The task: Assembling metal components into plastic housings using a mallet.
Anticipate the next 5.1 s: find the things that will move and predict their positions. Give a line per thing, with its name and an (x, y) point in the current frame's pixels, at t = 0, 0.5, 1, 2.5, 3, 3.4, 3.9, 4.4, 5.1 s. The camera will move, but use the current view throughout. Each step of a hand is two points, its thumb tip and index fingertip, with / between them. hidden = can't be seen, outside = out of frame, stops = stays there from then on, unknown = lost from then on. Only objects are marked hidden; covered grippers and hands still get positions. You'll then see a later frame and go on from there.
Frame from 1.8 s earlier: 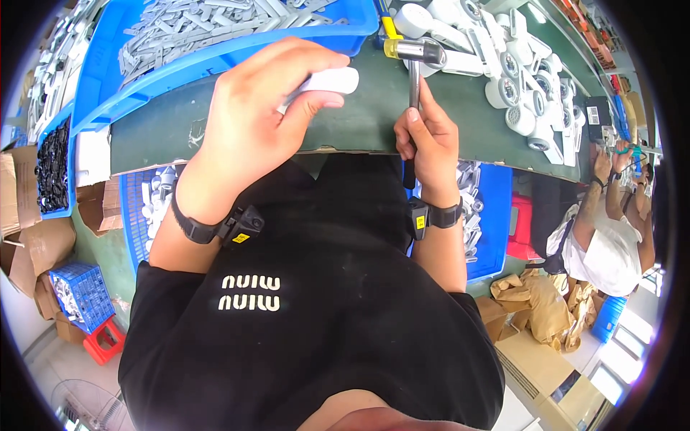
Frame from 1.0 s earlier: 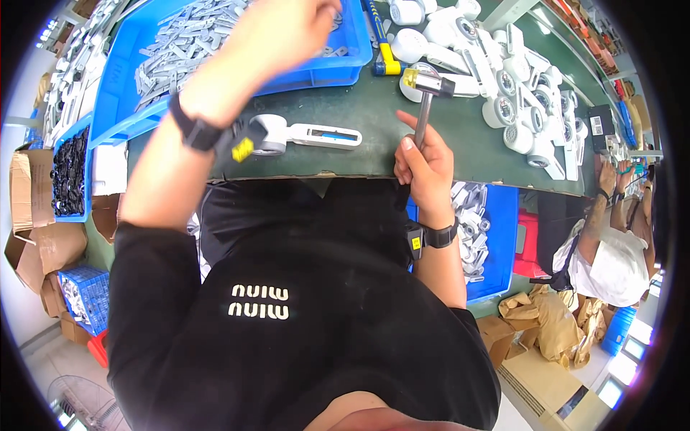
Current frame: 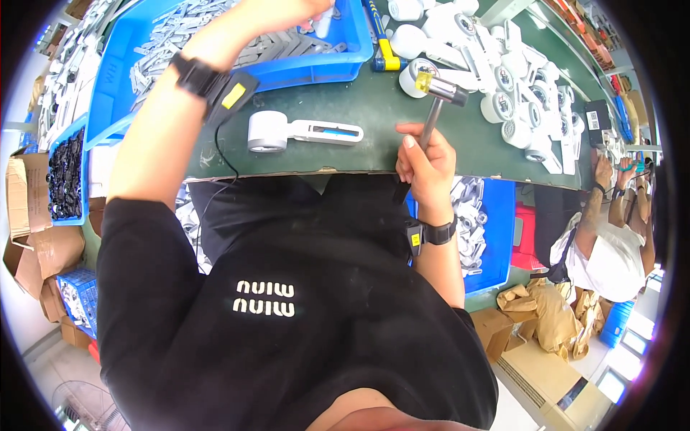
mallet with yellow and black head: (433, 116) (405, 99) (383, 105) (369, 107) (393, 153) (400, 149) (395, 157) (328, 147) (309, 149)
white handheld fan housing: (301, 131) (321, 135) (313, 134) (308, 127) (304, 128) (309, 127) (334, 121) stops
gray cover strip: (325, 22) (341, 131) (334, 128) (350, 128) (349, 130) (348, 130) (315, 130) (293, 135) (307, 130)
left hand: (326, 2)/(329, 2) (312, 136)/(322, 117) (314, 136)/(307, 123) (326, 136)/(336, 129) (322, 135)/(332, 132) (325, 134)/(334, 124) (293, 155)/(308, 142) (300, 139)/(290, 107) (304, 142)/(283, 99)
right hand: (404, 136)/(397, 123) (374, 121)/(370, 124) (362, 125)/(367, 127) (362, 131)/(366, 124) (404, 183)/(404, 150) (399, 177)/(400, 143) (394, 180)/(398, 144) (355, 171)/(335, 136) (334, 177)/(309, 143)

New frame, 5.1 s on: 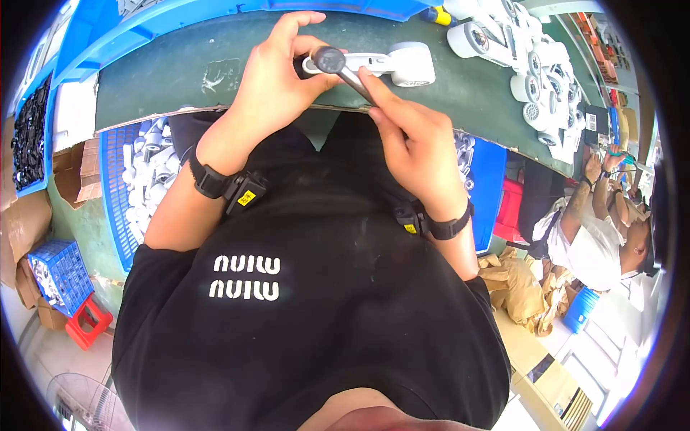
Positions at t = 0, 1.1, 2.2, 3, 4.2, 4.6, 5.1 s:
mallet with yellow and black head: (355, 82) (463, 103) (478, 49) (448, 57) (456, 67) (461, 72) (465, 82)
white handheld fan housing: (375, 65) (383, 65) (118, 190) hidden hidden hidden hidden
white handheld fan housing: (485, 44) (485, 44) (482, 47) (368, 55) (331, 67) (337, 64) (344, 69)
gray cover strip: (347, 62) (349, 63) (110, 203) hidden hidden hidden hidden
left hand: (339, 75)/(324, 22) (348, 74)/(342, 56) (100, 197)/(107, 193) (295, 82)/(299, 40) (400, 96)/(401, 79) (419, 91)/(431, 65) outside
right hand: (376, 119)/(360, 75) (433, 124)/(442, 87) (477, 70)/(485, 42) (432, 88)/(430, 53) (430, 94)/(427, 66) (430, 98)/(429, 70) (430, 101)/(430, 74)

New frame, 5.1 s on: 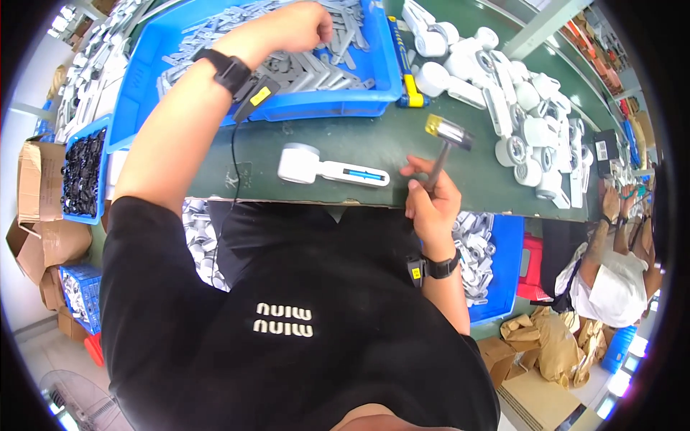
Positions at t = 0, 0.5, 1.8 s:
mallet with yellow and black head: (441, 159) (446, 158) (417, 147)
left hand: (316, 38)/(324, 37) (304, 55)/(314, 50) (338, 178)/(340, 151)
right hand: (410, 184)/(407, 159) (417, 182)/(412, 161) (384, 166)/(385, 167)

